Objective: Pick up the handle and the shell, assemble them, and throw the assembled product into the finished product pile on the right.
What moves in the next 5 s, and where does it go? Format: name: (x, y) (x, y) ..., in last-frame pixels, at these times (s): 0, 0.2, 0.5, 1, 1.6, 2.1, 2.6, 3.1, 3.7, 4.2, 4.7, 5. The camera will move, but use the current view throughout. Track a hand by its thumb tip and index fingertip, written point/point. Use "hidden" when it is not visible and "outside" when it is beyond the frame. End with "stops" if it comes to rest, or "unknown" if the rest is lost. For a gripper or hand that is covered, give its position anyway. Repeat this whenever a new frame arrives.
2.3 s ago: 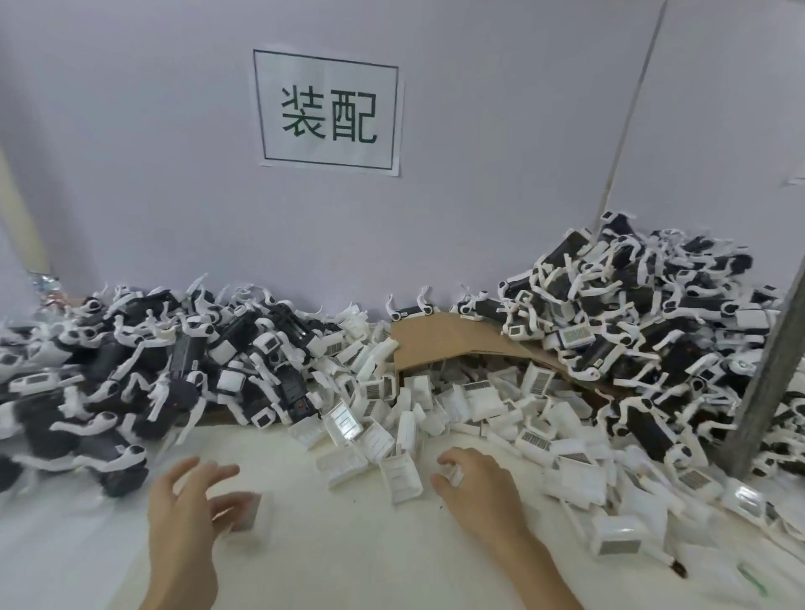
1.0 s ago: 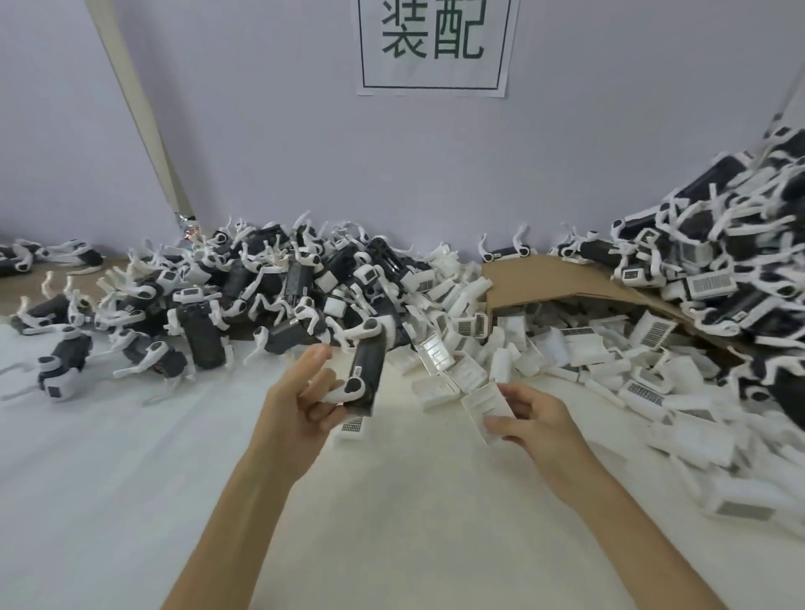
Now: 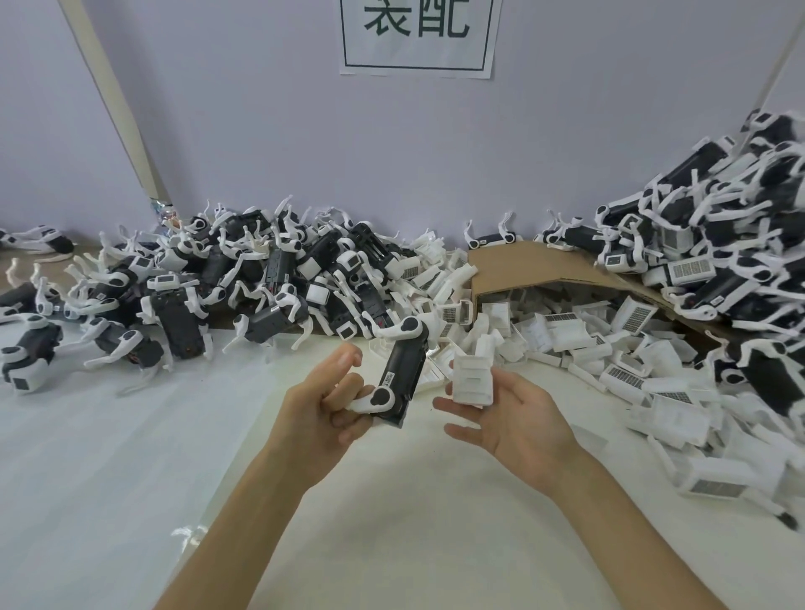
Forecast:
black handle body with white legs: (401, 375) (414, 384) (423, 390) (419, 396) (433, 380) (431, 388) (439, 385) (612, 170) hidden hidden hidden hidden
white shell with grille: (472, 381) (447, 394) (447, 396) (442, 396) (446, 380) (434, 392) (442, 378) (604, 153) hidden hidden hidden hidden
black handle body with white legs: (267, 325) (267, 325) (267, 325) (267, 325) (267, 325) (267, 325) (267, 325) (267, 325) (267, 325) (267, 325) (267, 325) (285, 304)
white shell with grille: (589, 441) (589, 441) (589, 441) (589, 441) (589, 441) (589, 441) (589, 441) (589, 441) (589, 441) (589, 441) (553, 418) (542, 396)
left hand: (362, 357)/(353, 368) (384, 370)/(370, 381) (394, 380)/(403, 369) (407, 391)/(421, 381) (409, 376)/(415, 365) (426, 382)/(450, 384) (413, 382)/(433, 389) (357, 358)/(376, 365) (363, 368)/(373, 376) (304, 348)/(306, 352) (287, 292)/(306, 304) (302, 300)/(305, 301)
right hand: (483, 369)/(444, 368) (444, 391)/(419, 383) (438, 394)/(419, 385) (438, 385)/(416, 387) (451, 372)/(416, 367) (432, 389)/(424, 378) (447, 378)/(427, 367) (624, 170)/(600, 183) (517, 389)/(527, 362) (542, 379)/(533, 378) (528, 444)/(522, 411) (530, 383)/(515, 384)

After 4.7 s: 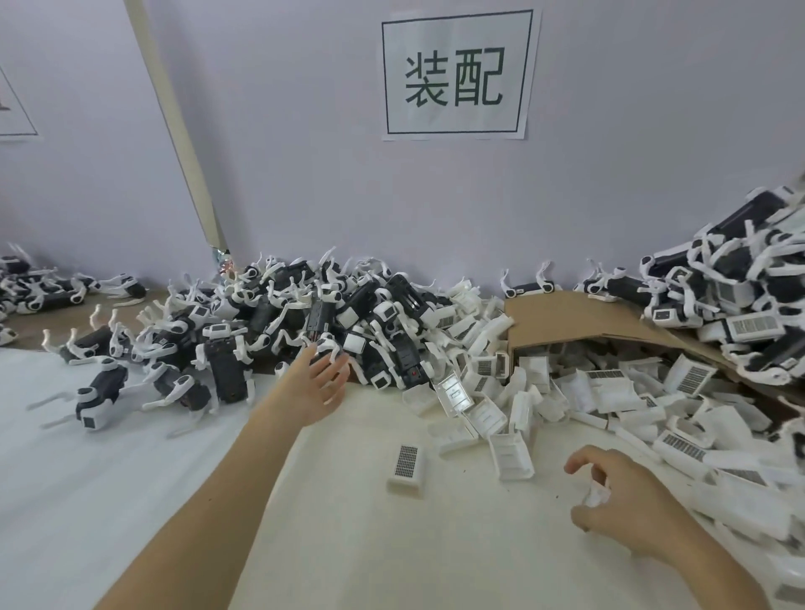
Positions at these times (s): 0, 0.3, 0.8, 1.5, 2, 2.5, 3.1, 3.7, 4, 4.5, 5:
black handle body with white legs: (314, 360) (322, 357) (450, 399) (479, 420) (492, 427) (502, 437) (498, 436) (513, 452) (530, 471) (507, 454) (498, 455)
white shell with grille: (596, 496) (581, 469) (575, 447) (569, 444) (567, 429) (531, 425) (531, 424) (533, 441) (546, 464) (516, 453) (506, 457)
left hand: (325, 343)/(342, 355) (338, 352)/(341, 353) (478, 460)/(481, 442) (498, 483)/(513, 467) (501, 488)/(515, 467) (504, 498)/(515, 480) (501, 498)/(513, 479) (509, 516)/(529, 496) (518, 539)/(544, 519) (531, 505)/(521, 493) (518, 484)/(516, 495)
right hand: (569, 520)/(562, 480) (570, 450)/(553, 450) (568, 418)/(537, 416) (572, 433)/(556, 402) (578, 422)/(577, 419) (538, 426)/(529, 400) (537, 441)/(528, 411) (538, 431)/(529, 438) (547, 440)/(514, 460) (503, 445)/(499, 438) (502, 454)/(497, 446)

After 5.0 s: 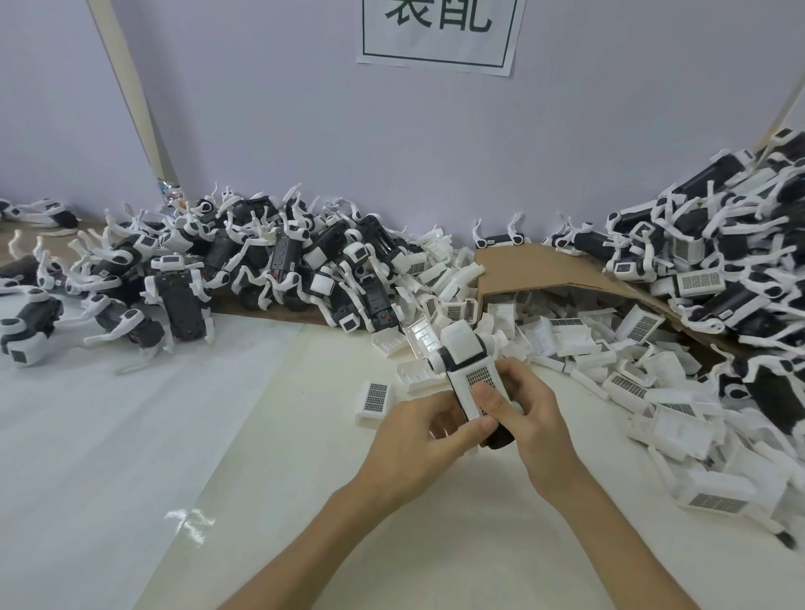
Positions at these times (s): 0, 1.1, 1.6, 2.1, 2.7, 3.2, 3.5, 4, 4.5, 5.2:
black handle body with white legs: (475, 382) (467, 384) (444, 380) (437, 385) (460, 382) (465, 388) (459, 391) (469, 427) (504, 367) hidden
white shell with grille: (479, 387) (470, 394) (445, 377) (441, 385) (465, 387) (469, 397) (461, 398) (469, 427) (514, 359) hidden
left hand: (489, 413)/(484, 424) (477, 411)/(471, 383) (463, 381)/(460, 368) (457, 385)/(456, 373) (475, 417)/(469, 372) (492, 419)/(472, 365) (485, 417)/(472, 372) (464, 376)/(463, 409) (394, 417)/(384, 406) (408, 406)/(408, 383)
right hand: (476, 385)/(470, 379) (469, 374)/(455, 376) (461, 378)/(439, 368) (453, 397)/(444, 362) (456, 389)/(459, 367) (473, 376)/(466, 388) (465, 385)/(476, 382) (496, 404)/(490, 378) (549, 332)/(534, 322) (527, 384)/(543, 352)

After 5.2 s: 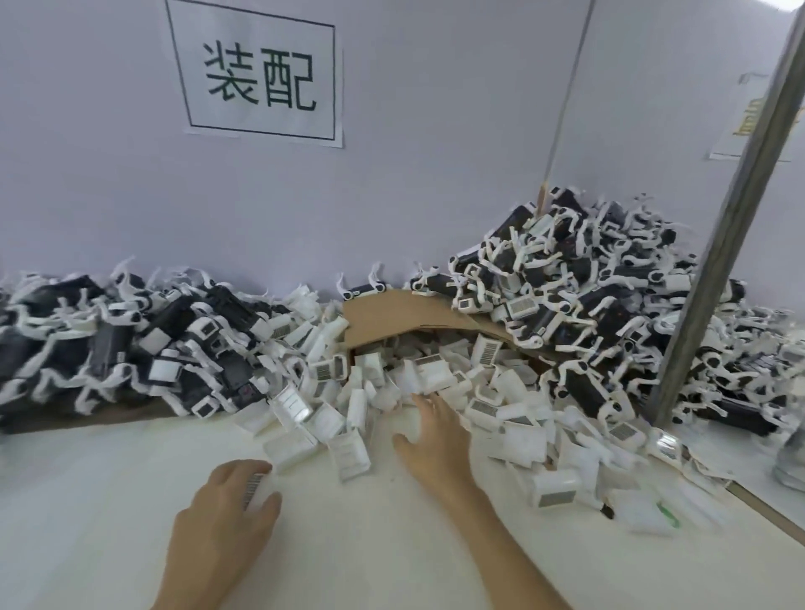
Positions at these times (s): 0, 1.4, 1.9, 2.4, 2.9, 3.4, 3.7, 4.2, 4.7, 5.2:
black handle body with white legs: (239, 377) (239, 377) (240, 421) (271, 443) (287, 442) (298, 446) (308, 445) (312, 447) stops
white shell with grille: (350, 455) (348, 472) (352, 445) (341, 447) (340, 477) (331, 449) (329, 441) (326, 437) (332, 432) (318, 449)
left hand: (275, 490)/(273, 464) (215, 402)/(222, 404) (196, 438)/(195, 439) (250, 464)/(267, 448) (272, 478)/(248, 475) (281, 474)/(239, 491) (282, 476)/(280, 454) (297, 475)/(299, 425) (293, 474)/(313, 431) (296, 453)/(321, 437)
right hand: (397, 430)/(409, 395) (359, 459)/(330, 443) (352, 444)/(348, 451) (335, 448)/(332, 442) (336, 466)/(306, 450) (309, 450)/(315, 428) (322, 443)/(332, 450) (326, 438)/(325, 443) (335, 413)/(290, 427) (317, 438)/(299, 438)

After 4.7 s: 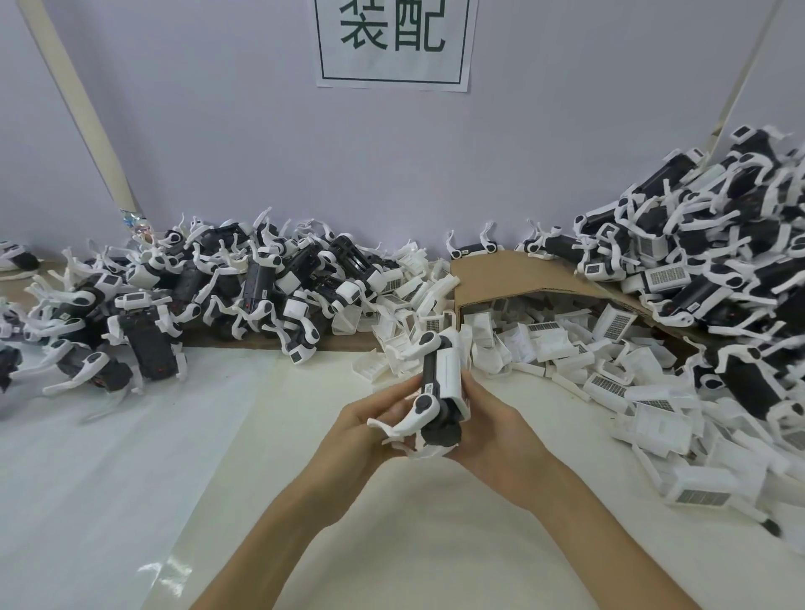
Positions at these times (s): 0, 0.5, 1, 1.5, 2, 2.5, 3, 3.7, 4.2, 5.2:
black handle body with white legs: (436, 395) (438, 396) (425, 406) (407, 395) (414, 406) (427, 423) (425, 416) (412, 409) (387, 426) (419, 390)
white shell with grille: (452, 382) (440, 396) (428, 408) (409, 392) (415, 404) (413, 436) (411, 427) (412, 411) (390, 420) hidden
left hand: (414, 415)/(434, 379) (424, 395)/(444, 385) (420, 392)/(437, 397) (408, 397)/(418, 388) (425, 398)/(432, 404) (431, 452)/(429, 391) (421, 442)/(406, 419) (427, 438)/(400, 402) (368, 397)/(363, 406) (345, 357)/(383, 390)
right hand: (457, 365)/(411, 371) (441, 385)/(421, 383) (422, 403)/(414, 397) (416, 409)/(410, 386) (448, 385)/(445, 396) (412, 438)/(424, 389) (410, 438)/(420, 364) (416, 425)/(416, 362) (418, 462)/(405, 400) (446, 400)/(442, 382)

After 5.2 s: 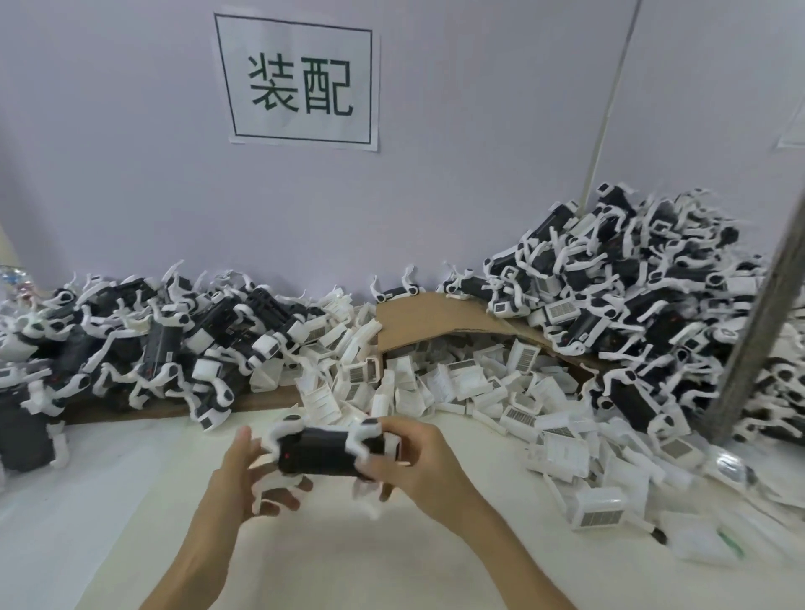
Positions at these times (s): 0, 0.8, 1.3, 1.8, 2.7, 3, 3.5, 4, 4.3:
black handle body with white legs: (214, 396) (214, 396) (214, 396) (214, 396) (302, 428) (319, 431) (337, 440) (340, 461) (345, 468)
white shell with grille: hidden hidden hidden (460, 431) (411, 436) (406, 419) (414, 394) (375, 413) (346, 448)
left hand: (251, 423)/(295, 453) (257, 449)/(280, 470) (264, 462)/(282, 475) (234, 426)/(205, 393) (271, 436)/(317, 443) (286, 436)/(331, 442) (299, 440)/(344, 444) (291, 439)/(344, 452) (302, 439)/(349, 455)
right hand: (356, 457)/(354, 438) (470, 302)/(491, 280) (433, 445)/(436, 432) (443, 457)/(442, 410) (410, 413)/(387, 416) (404, 415)/(394, 401) (405, 407)/(409, 378) (369, 427)/(365, 398) (343, 458)/(347, 433)

